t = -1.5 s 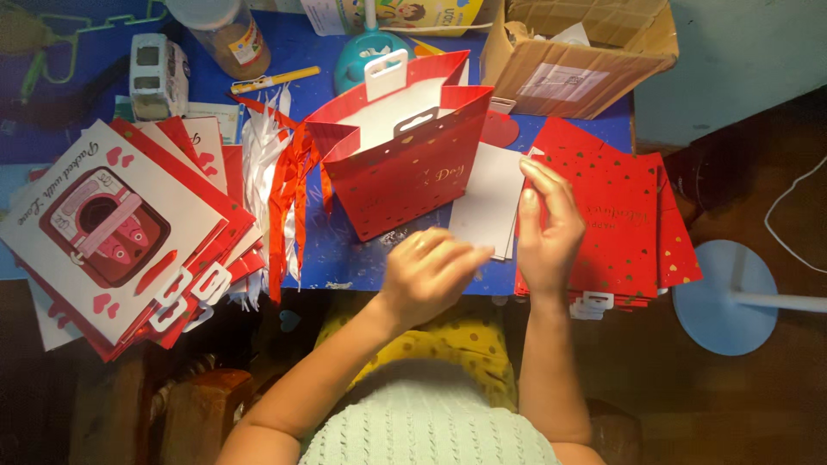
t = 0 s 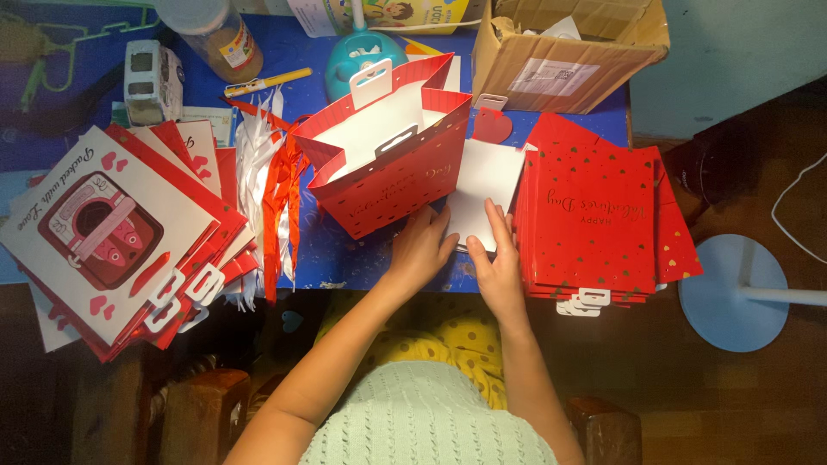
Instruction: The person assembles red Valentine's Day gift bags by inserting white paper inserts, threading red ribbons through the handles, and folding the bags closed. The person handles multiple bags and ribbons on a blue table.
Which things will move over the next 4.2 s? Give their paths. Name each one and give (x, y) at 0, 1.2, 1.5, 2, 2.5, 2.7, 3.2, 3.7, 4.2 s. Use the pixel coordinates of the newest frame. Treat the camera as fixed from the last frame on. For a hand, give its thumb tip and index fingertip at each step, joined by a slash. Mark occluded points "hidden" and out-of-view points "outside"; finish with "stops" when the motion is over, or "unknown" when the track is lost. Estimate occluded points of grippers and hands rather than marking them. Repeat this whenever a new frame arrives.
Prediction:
red Valentine's Day gift bag: (388, 155) (397, 175) (427, 199) (418, 212) (415, 201) (409, 205) (394, 212) (401, 215) (388, 215)
white paper insert: (483, 191) (408, 169) hidden hidden hidden hidden hidden hidden hidden
left hand: (455, 239)/(445, 209) (401, 225)/(394, 215) (391, 266)/(371, 255) (386, 288)/(378, 296) (397, 287)/(380, 295) (398, 287)/(379, 297) (364, 284)/(364, 272) (351, 273)/(343, 254) (344, 255)/(269, 206)
right hand: (470, 238)/(489, 203) (453, 158)/(450, 154) (487, 191)/(480, 184) (417, 196)/(414, 191) (395, 181)/(386, 172) (383, 191)/(371, 179) (378, 203)/(357, 182) (505, 205)/(503, 149) (429, 278)/(471, 154)

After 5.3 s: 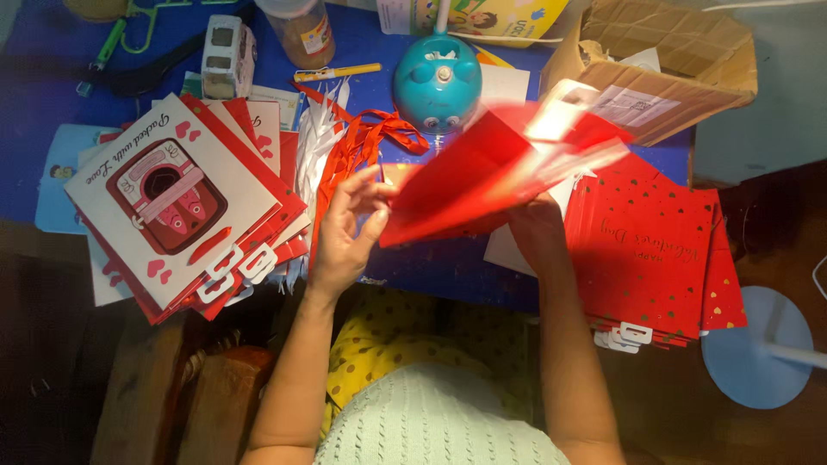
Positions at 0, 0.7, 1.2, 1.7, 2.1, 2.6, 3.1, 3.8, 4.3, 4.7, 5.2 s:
red Valentine's Day gift bag: (491, 174) (435, 166) (446, 166) (438, 191) (436, 187) (431, 187) (431, 193) (505, 180) (407, 236) (408, 240) (406, 249)
left hand: (395, 216)/(375, 167) (419, 220)/(421, 202) (425, 233)/(407, 188) (485, 267)/(477, 248) (488, 261)/(487, 255) (485, 259)/(484, 246) (482, 254)/(485, 250) (490, 269)/(486, 237) (468, 290)/(453, 226) (460, 313)/(454, 271) (422, 315)/(448, 280)
right hand: (506, 196)/(510, 171) (486, 234)/(518, 196) (462, 269)/(461, 246) (488, 254)/(497, 231) (481, 256)/(492, 227) (487, 255)/(495, 229) (486, 260)/(492, 234) (552, 269)/(554, 258) (422, 342)/(415, 348) (376, 218)/(372, 211) (370, 199)/(369, 192)

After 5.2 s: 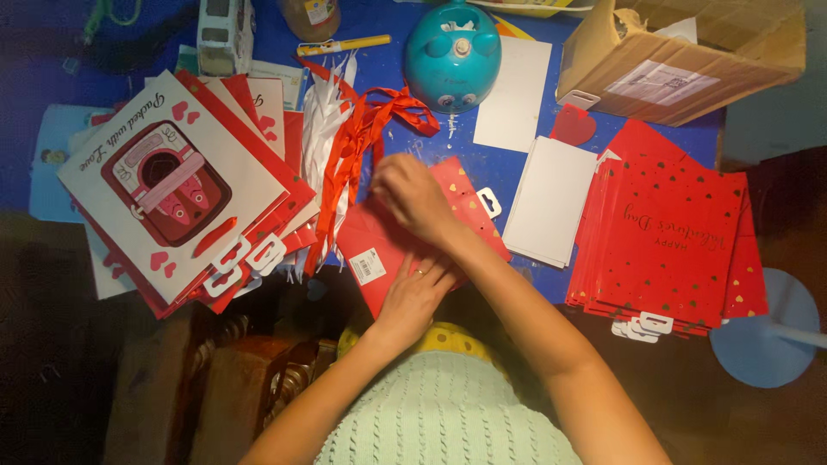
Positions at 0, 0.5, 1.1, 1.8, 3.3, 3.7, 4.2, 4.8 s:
red satin ribbon: (377, 145) (613, 223) (684, 265) (571, 261) (439, 247) (437, 243) (448, 267) (453, 277)
left hand: (432, 302)/(459, 267) (462, 304)/(452, 268) (480, 269)/(467, 243) (458, 271)/(455, 252) (379, 226)/(379, 227) (381, 220)/(384, 220) (407, 221)/(411, 211) (461, 238)/(465, 233)
right hand: (380, 185)/(379, 177) (712, 203)/(705, 200) (782, 263)/(778, 253) (471, 260)/(475, 258) (474, 269)/(473, 246) (475, 267)/(472, 251) (481, 293)/(485, 279) (510, 244)/(493, 232)

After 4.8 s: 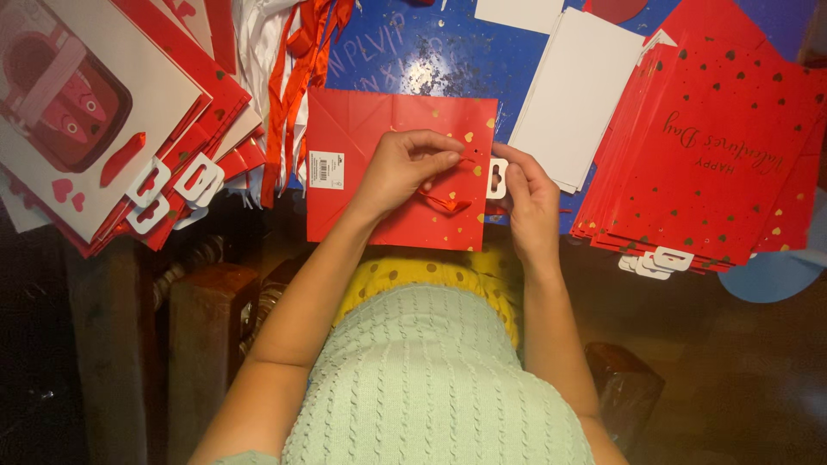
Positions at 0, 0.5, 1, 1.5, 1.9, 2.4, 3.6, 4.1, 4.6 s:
red Valentine's Day gift bag: (401, 169) (399, 168) (397, 169) (396, 171) (396, 171) (399, 172) (404, 172) (391, 167) (437, 145)
red satin ribbon: (442, 201) (441, 201) (443, 203) (441, 204) (445, 202) (451, 174) hidden (440, 173) (489, 119)
left hand: (454, 156)/(458, 149) (454, 147)/(457, 137) (457, 153)/(462, 144) (455, 154)/(457, 146) (465, 153)/(469, 147) (445, 145)/(460, 140) (453, 219)/(471, 147) (390, 199)/(404, 129) (410, 199)/(413, 138)
right hand: (512, 164)/(493, 147) (512, 160)/(487, 147) (508, 163)/(483, 147) (501, 167)/(481, 149) (478, 166)/(472, 151) (512, 149)/(506, 148) (458, 208)/(453, 213) (470, 235)/(453, 218) (524, 219)/(554, 162)

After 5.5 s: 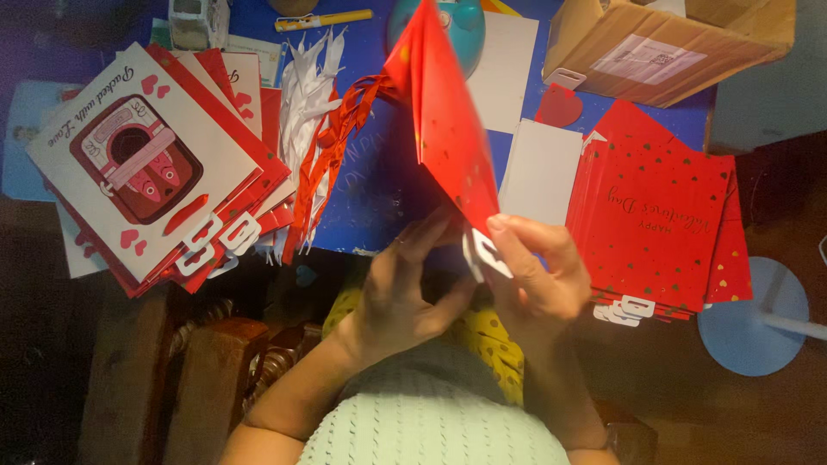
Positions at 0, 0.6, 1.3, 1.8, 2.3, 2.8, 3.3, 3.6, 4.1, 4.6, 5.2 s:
red Valentine's Day gift bag: (446, 123) (445, 199) (440, 199) (436, 192) (438, 194) (443, 204) (442, 199) (442, 198) (441, 205) stops
red satin ribbon: hidden (356, 117) (419, 127) (433, 153) (632, 352) (452, 304) (427, 325) (429, 316) (419, 320) (413, 232) (452, 235)
left hand: (469, 275)/(442, 212) (361, 159)/(360, 152) (427, 169)/(426, 170) (455, 221)/(466, 230) (426, 290)/(435, 249) (452, 264)/(447, 265) (446, 260)/(449, 256) (445, 269)/(453, 265) (447, 265)/(448, 266) (364, 194)/(369, 195) (458, 185)/(464, 183)
right hand: (516, 253)/(505, 224) (492, 265)/(476, 258) (472, 242)/(461, 223) (467, 237)/(464, 221) (719, 351)/(722, 324) (480, 259)/(483, 253) (459, 269)/(465, 266) (460, 274)/(467, 274) (455, 269)/(468, 274) (466, 280)/(470, 271) (486, 286)/(473, 263)

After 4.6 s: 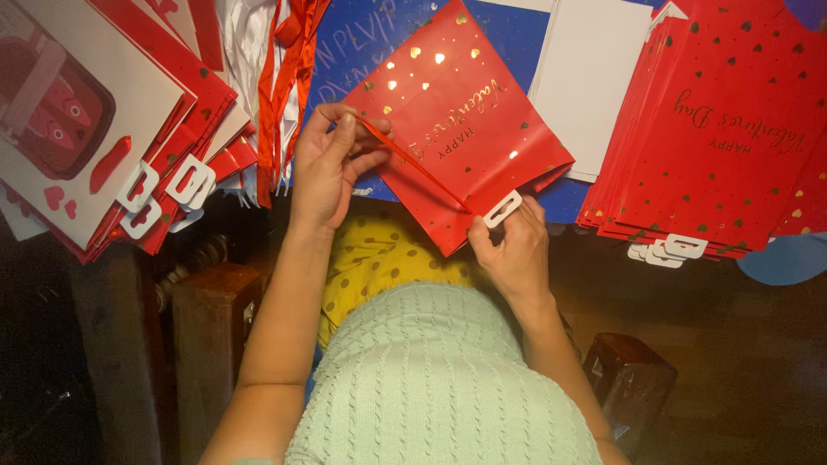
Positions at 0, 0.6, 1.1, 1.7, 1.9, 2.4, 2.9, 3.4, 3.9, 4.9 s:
red Valentine's Day gift bag: (452, 127) (454, 128) (454, 128) (439, 118) (436, 118) (422, 129) (421, 130) (420, 128) (422, 132) (432, 131)
red satin ribbon: (413, 163) (460, 168) (479, 167) (499, 165) (504, 165) (458, 169) (540, 169) (537, 168) (527, 169) (482, 175)
left hand: (349, 117)/(356, 118) (468, 102)/(476, 98) (501, 177)/(500, 169) (502, 180)/(498, 177) (501, 178)/(499, 173) (457, 128)/(475, 138) (472, 177)/(474, 163) (479, 186)/(471, 183) (485, 172)/(494, 149) (460, 201)/(453, 195)
right hand: (476, 218)/(482, 207) (499, 223)/(485, 198) (520, 207)/(561, 170) (529, 192)/(517, 176) (511, 187)/(507, 177) (519, 175)/(520, 176) (582, 173)/(569, 168) (571, 172)/(562, 165) (571, 172)/(563, 166) (515, 232)/(488, 213)

